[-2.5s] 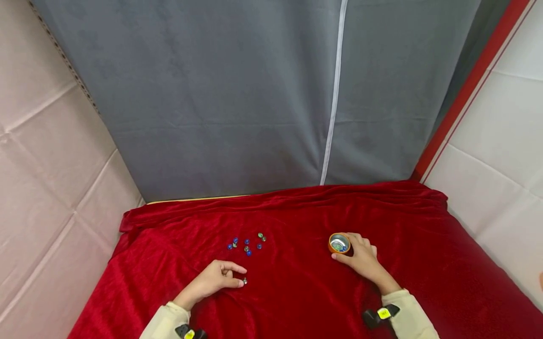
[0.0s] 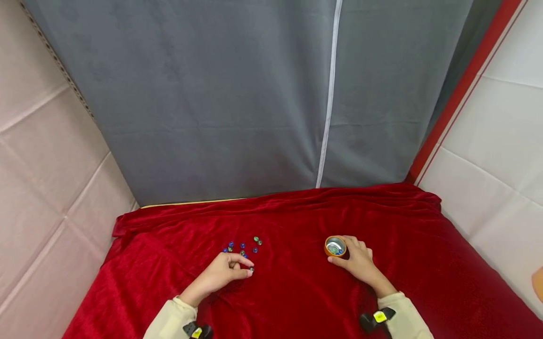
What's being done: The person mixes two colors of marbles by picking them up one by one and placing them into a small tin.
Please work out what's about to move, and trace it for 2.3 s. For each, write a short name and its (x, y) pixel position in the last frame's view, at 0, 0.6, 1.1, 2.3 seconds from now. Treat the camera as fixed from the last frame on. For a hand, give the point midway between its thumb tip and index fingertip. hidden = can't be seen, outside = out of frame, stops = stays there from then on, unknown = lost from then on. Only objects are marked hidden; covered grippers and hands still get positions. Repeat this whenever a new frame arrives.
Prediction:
dark swirled glass marble: hidden (277, 254) (306, 246) (332, 240)

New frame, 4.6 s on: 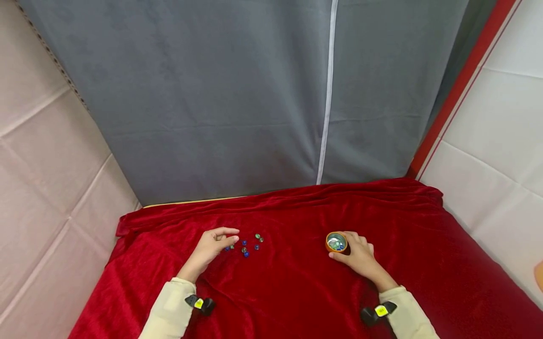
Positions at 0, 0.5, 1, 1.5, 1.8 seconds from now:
left hand: (237, 237) (227, 243) (226, 247) stops

